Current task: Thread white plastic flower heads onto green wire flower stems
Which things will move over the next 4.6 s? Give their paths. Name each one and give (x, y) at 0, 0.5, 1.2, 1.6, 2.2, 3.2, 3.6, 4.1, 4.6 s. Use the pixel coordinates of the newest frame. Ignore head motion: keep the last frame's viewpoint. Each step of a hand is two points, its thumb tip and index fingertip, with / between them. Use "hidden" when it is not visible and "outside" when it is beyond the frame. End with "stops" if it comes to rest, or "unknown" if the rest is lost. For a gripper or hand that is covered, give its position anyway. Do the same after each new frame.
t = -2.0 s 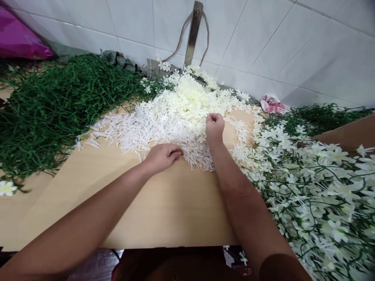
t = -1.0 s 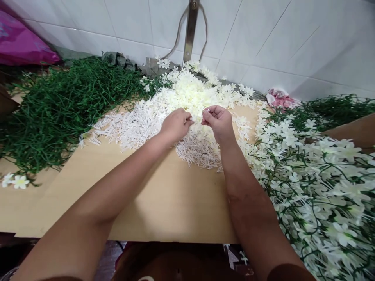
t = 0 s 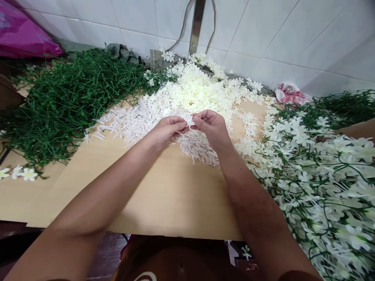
white plastic flower head: (189, 121) (185, 120) (183, 121) (183, 121) (185, 124) (186, 123) (191, 129) (191, 124) (181, 136)
green wire flower stem: hidden hidden hidden hidden hidden hidden hidden (131, 99) (172, 144)
left hand: (189, 124)/(186, 125) (186, 126)/(187, 129) (185, 125)/(182, 130) (183, 125)/(181, 130) (188, 131)/(186, 133) (181, 121)/(182, 123) (134, 104)/(137, 104) (131, 89)/(129, 91) (180, 136)/(170, 140)
right hand: (191, 117)/(196, 119) (187, 117)/(192, 121) (188, 120)/(189, 124) (188, 122)/(190, 127) (186, 125)/(189, 127) (183, 124)/(190, 124) (187, 129)/(192, 130) (182, 128)/(188, 128) (181, 134)/(185, 134)

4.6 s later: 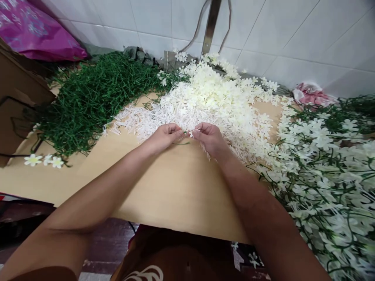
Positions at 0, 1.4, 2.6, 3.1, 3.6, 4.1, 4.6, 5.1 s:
white plastic flower head: (192, 133) (185, 137) (189, 137) (186, 139) (195, 154) (178, 144) stops
green wire flower stem: (182, 141) (180, 145) (179, 153) (179, 155) (187, 159) (174, 162) stops
left hand: (190, 134)/(181, 137) (188, 136)/(180, 139) (193, 136)/(184, 144) (191, 138)/(182, 144) (193, 152)/(188, 159) (176, 140)/(173, 145) (189, 104)/(189, 102) (185, 108)/(182, 107)
right hand: (192, 132)/(195, 132) (181, 140)/(190, 139) (187, 139)/(192, 137) (182, 140)/(190, 139) (197, 131)/(197, 132) (191, 132)/(191, 133) (208, 124)/(212, 124) (206, 119)/(209, 123)

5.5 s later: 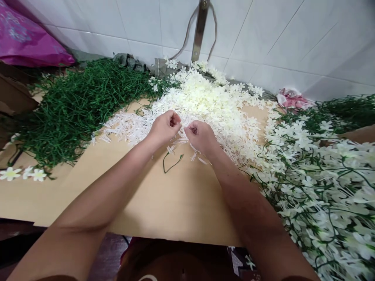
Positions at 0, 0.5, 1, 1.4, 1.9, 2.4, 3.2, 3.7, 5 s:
white plastic flower head: (171, 150) (171, 150) (171, 150) (171, 150) (171, 150) (171, 150) (168, 145) (172, 151) (178, 161)
green wire flower stem: (167, 169) (167, 169) (167, 169) (167, 169) (167, 169) (167, 169) (167, 158) (167, 150) (170, 162)
white plastic flower head: (182, 123) (182, 122) (183, 124) (186, 125) (184, 123) (183, 125) (198, 133) (183, 142) (178, 149)
left hand: (180, 126)/(178, 122) (179, 127)/(180, 120) (181, 128)/(182, 122) (183, 129)/(186, 123) (185, 123)/(182, 122) (183, 128)/(180, 128) (168, 141)/(167, 141) (175, 140)/(171, 143) (180, 150)/(175, 153)
right hand: (185, 129)/(190, 134) (185, 127)/(189, 133) (187, 128)/(190, 133) (188, 128)/(190, 133) (185, 125)/(188, 128) (186, 124)/(188, 126) (199, 132)/(203, 132) (184, 142)/(186, 142) (174, 153)/(182, 152)

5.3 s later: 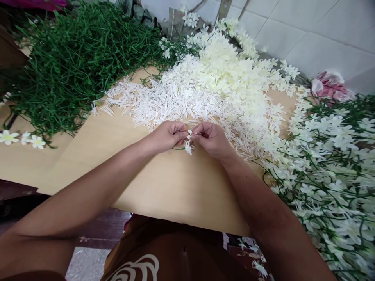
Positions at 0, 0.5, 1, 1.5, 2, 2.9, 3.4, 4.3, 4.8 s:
white plastic flower head: (188, 148) (188, 149) (188, 152) (202, 146) hidden hidden hidden hidden hidden
green wire flower stem: (179, 148) (176, 148) (176, 151) (191, 142) hidden hidden hidden hidden hidden
white plastic flower head: (190, 133) (193, 130) (189, 136) (206, 130) hidden hidden hidden hidden hidden
left hand: (191, 137)/(185, 140) (198, 132)/(189, 140) (199, 139)/(189, 145) (197, 121)/(194, 140) (197, 132)/(195, 143) (197, 138)/(194, 147) (189, 143)/(188, 148) (154, 126)/(156, 127) (166, 114)/(170, 108)
right hand: (185, 138)/(194, 137) (190, 133)/(197, 133) (185, 142)/(195, 138) (209, 131)/(215, 127) unknown

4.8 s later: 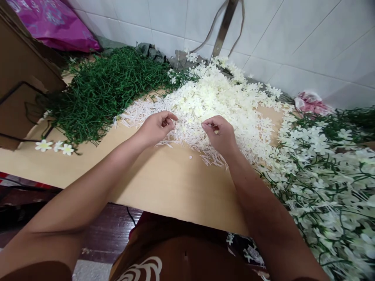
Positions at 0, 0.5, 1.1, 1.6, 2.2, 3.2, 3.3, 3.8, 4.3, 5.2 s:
white plastic flower head: hidden hidden hidden (218, 121) (202, 130) (196, 129) (196, 126) (197, 126) (196, 127) (197, 129)
left hand: (175, 126)/(177, 122) (193, 134)/(194, 127) (198, 125)/(197, 126) (196, 131)/(194, 129) (198, 129)/(197, 130) (193, 130)/(192, 131) (192, 127)/(190, 129) (191, 129)/(191, 131) stops
right hand: (203, 125)/(202, 126) (192, 135)/(188, 135) (200, 133)/(203, 137) (218, 123)/(216, 120) (205, 128)/(205, 131) (203, 130)/(203, 132) (204, 128)/(203, 130) (201, 128)/(202, 131) (201, 128)/(201, 131) (199, 130)/(199, 134)

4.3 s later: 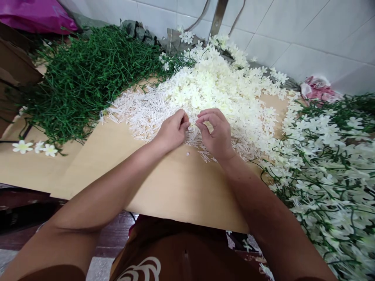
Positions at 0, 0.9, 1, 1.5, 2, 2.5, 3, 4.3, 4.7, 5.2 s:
white plastic flower head: (193, 121) (193, 123) (194, 121) (198, 118) (202, 122) (200, 123) (200, 123) (207, 116) (193, 128) (195, 127)
green wire flower stem: hidden hidden hidden hidden hidden hidden hidden (190, 132) (182, 136) (176, 151)
left hand: (187, 124)/(186, 125) (187, 126)/(188, 127) (188, 126)/(189, 127) (194, 124)/(193, 125) (166, 113)/(168, 117) (141, 88)/(142, 89) (138, 88)/(138, 89) (188, 120)/(191, 125) (190, 117)/(185, 133) (193, 125)/(185, 137)
right hand: (198, 121)/(198, 126) (196, 124)/(196, 129) (195, 125)/(197, 127) (198, 121)/(204, 119) (199, 122)/(204, 121) (197, 122)/(201, 124) (195, 124)/(200, 126) (202, 115)/(207, 118) (193, 130)/(196, 129) (195, 128)/(197, 127)

